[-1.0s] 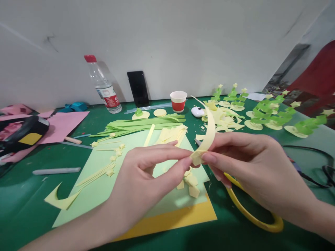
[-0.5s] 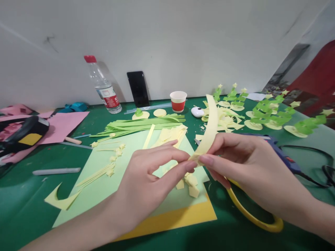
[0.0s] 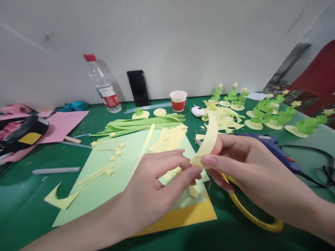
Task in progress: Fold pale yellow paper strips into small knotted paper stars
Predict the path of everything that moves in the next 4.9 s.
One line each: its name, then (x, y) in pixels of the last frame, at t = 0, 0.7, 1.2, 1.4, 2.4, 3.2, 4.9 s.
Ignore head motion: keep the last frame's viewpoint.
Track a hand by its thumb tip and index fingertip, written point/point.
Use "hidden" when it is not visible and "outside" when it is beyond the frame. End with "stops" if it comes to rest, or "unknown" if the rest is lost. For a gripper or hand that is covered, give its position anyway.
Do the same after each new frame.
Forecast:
pale yellow paper strip with pentagon knot: (206, 148) (194, 159) (208, 147) (220, 147) (174, 145) (178, 148) (202, 139)
left hand: (197, 168)/(196, 191) (183, 160)/(183, 197) (187, 166)/(177, 201) (189, 166)/(186, 200) (187, 155)/(195, 161) (191, 153)/(189, 160) (191, 153)/(189, 162)
right hand: (193, 168)/(213, 175) (200, 161)/(205, 185) (201, 163)/(198, 187) (203, 163)/(194, 181) (196, 164)/(199, 174) (198, 159)/(192, 161) unknown

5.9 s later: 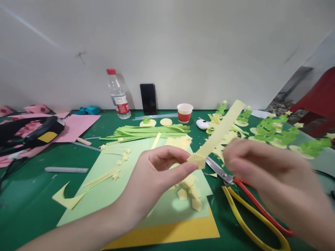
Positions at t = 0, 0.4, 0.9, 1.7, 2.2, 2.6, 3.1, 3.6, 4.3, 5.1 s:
pale yellow paper strip with pentagon knot: (208, 148) (216, 160) (210, 162) (212, 164) (213, 165) (202, 178) (202, 157) (192, 161) (218, 190) (205, 167)
left hand: (200, 166)/(194, 166) (204, 172)/(203, 184) (198, 172)/(207, 201) (203, 181)/(197, 207) (196, 169)/(190, 202) (195, 166)/(186, 192) (176, 163)/(199, 163) (195, 166)/(198, 174) (201, 180)/(215, 188) (201, 173)/(197, 178)
right hand: (202, 151)/(196, 148) (198, 178)/(199, 176) (199, 177)/(206, 185) (199, 179)/(199, 183) (210, 170)/(205, 183) (211, 174)/(204, 182) (205, 174)/(211, 185) (199, 174)/(207, 190) (203, 184)/(235, 209) (221, 166)/(205, 170)

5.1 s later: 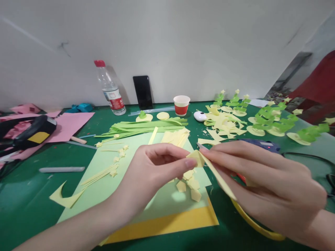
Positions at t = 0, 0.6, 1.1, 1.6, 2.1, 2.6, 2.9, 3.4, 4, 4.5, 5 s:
pale yellow paper strip with pentagon knot: (201, 160) (202, 146) (202, 165) (210, 177) (200, 159) (204, 164) (201, 176) (205, 175) (222, 220) (187, 175) (183, 154)
scissors with red and yellow handles: (240, 178) (240, 178) (240, 178) (240, 178) (240, 178) (240, 178) (240, 178) (240, 178) (240, 178) (231, 170) (229, 172)
left hand: (198, 166)/(193, 171) (186, 150)/(196, 149) (194, 167)/(208, 170) (198, 174)/(216, 180) (196, 161)/(196, 172) (199, 160)/(200, 179) (209, 158)/(200, 217) (204, 173)/(189, 208) (224, 220)/outside (187, 178)/(189, 203) (183, 158)/(187, 185)
right hand: (218, 157)/(201, 163) (211, 151)/(208, 163) (203, 175)/(201, 182) (204, 174)/(204, 188) (202, 162)/(201, 176) (203, 158)/(210, 171) (234, 179)/(204, 190) (210, 164)/(207, 168) (222, 199)/(238, 222) (253, 196)/(235, 164) unknown

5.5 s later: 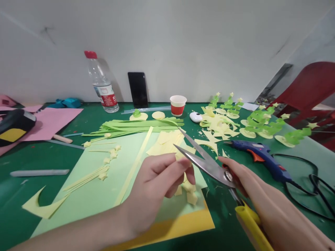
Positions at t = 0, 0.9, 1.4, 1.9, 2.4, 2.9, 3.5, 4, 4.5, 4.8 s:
pale yellow paper strip with pentagon knot: (185, 153) (189, 155) (193, 161) (189, 162) (196, 170) (207, 193) (217, 195) (209, 187) (215, 183) (216, 180)
scissors with red and yellow handles: (228, 178) (229, 181) (230, 184) (231, 178) (220, 165) (230, 162) stops
left hand: (187, 160)/(192, 188) (185, 166)/(193, 190) (192, 177)/(198, 200) (195, 168)/(193, 200) (201, 174)/(193, 212) (214, 202)/(194, 231) (207, 189)/(197, 223) (210, 186)/(209, 193) (209, 182)/(213, 185) (215, 194)/(213, 191)
right hand: (234, 202)/(222, 158) (234, 202)/(219, 160) (245, 205)/(224, 156) (247, 193)/(227, 168) (226, 176)/(224, 167) (210, 196)/(201, 194) (243, 192)/(216, 190) (220, 183)/(204, 180) (220, 183)/(209, 178) (220, 179)/(209, 176)

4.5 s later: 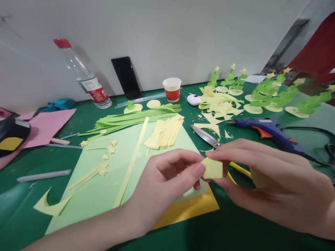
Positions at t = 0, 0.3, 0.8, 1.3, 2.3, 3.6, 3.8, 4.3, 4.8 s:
pale yellow paper strip with pentagon knot: (212, 169) (213, 165) (208, 169) (212, 171) (210, 166) (207, 166) (206, 167) (202, 167) (195, 170)
left hand: (205, 168)/(210, 171) (213, 180)/(210, 178) (212, 176)/(214, 185) (203, 165)/(210, 194) (202, 166)/(208, 199) (200, 163)/(201, 183) (199, 166)/(200, 186) (195, 161)/(195, 180) (174, 147)/(161, 166)
right hand: (218, 168)/(204, 164) (217, 164)/(205, 162) (220, 165)/(203, 171) (220, 170)/(203, 170) (216, 187)/(196, 170) (207, 171)/(211, 167) (207, 170)/(210, 164) (202, 163)/(208, 176) (200, 164)/(204, 176)

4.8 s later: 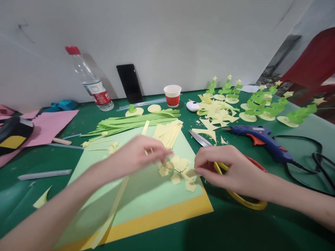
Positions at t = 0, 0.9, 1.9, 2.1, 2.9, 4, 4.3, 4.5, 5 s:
long pale yellow paper strip: (124, 185) (140, 168) (206, 169) (200, 170) (202, 149) (206, 164) (209, 157) (204, 150) (207, 157)
left hand: (172, 151)/(159, 169) (161, 135)/(153, 146) (193, 144)/(198, 153) (201, 150)/(207, 160) (204, 156)/(198, 166) (201, 169)/(201, 188) (201, 164)/(202, 184) (198, 155)/(196, 177) (203, 160)/(205, 181)
right hand: (195, 167)/(198, 179) (194, 148)/(190, 154) (208, 148)/(213, 151) (215, 153)/(225, 151) (201, 170)/(208, 177) (200, 184)/(208, 167) (201, 171)/(210, 162) (204, 176)/(214, 163) (203, 173)/(210, 164)

